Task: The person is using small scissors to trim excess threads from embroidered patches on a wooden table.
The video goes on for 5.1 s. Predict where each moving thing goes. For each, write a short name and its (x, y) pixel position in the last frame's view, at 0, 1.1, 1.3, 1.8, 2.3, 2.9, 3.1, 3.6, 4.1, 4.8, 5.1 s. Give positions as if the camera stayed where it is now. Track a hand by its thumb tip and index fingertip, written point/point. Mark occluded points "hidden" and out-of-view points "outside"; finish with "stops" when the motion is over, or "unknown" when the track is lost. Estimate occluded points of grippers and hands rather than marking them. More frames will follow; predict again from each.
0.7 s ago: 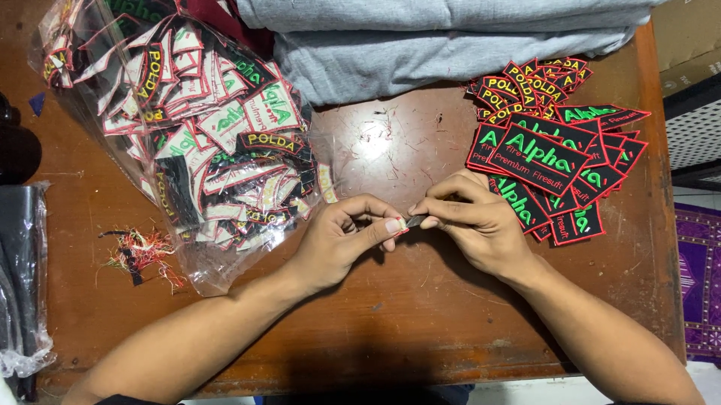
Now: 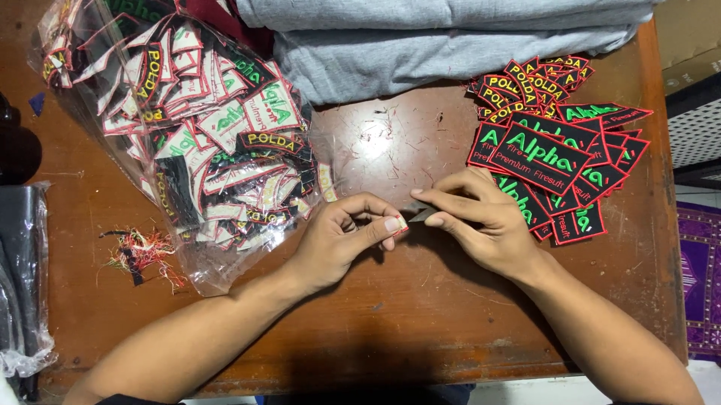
small yellow-handled thread snips: (430, 211) (435, 217) (434, 218) (434, 217) (464, 191) (463, 210) (473, 210) (484, 214) (467, 234) (471, 228) (471, 226)
small curved POLDA patch: (399, 224) (403, 238) (404, 240) (403, 239) (404, 227) (403, 238) (408, 233) (416, 218) (411, 230) (405, 225) (403, 220)
left hand: (398, 223)/(403, 220) (404, 237)/(408, 237) (404, 240)/(408, 239) (404, 238)/(408, 237) (403, 231)/(407, 227) (406, 238)/(409, 230) (403, 232)/(405, 226) (397, 221)/(395, 201) (411, 238)/(411, 216) (400, 232)/(412, 210) (394, 225)/(407, 209)
right hand: (426, 216)/(417, 194) (421, 241)/(411, 224) (419, 242)/(411, 227) (418, 242)/(411, 227) (481, 177)/(430, 167) (427, 206)/(424, 194) (428, 202)/(424, 185) (436, 207)/(435, 210) (417, 226)/(416, 236) (423, 213)/(419, 220) (424, 210)/(416, 214)

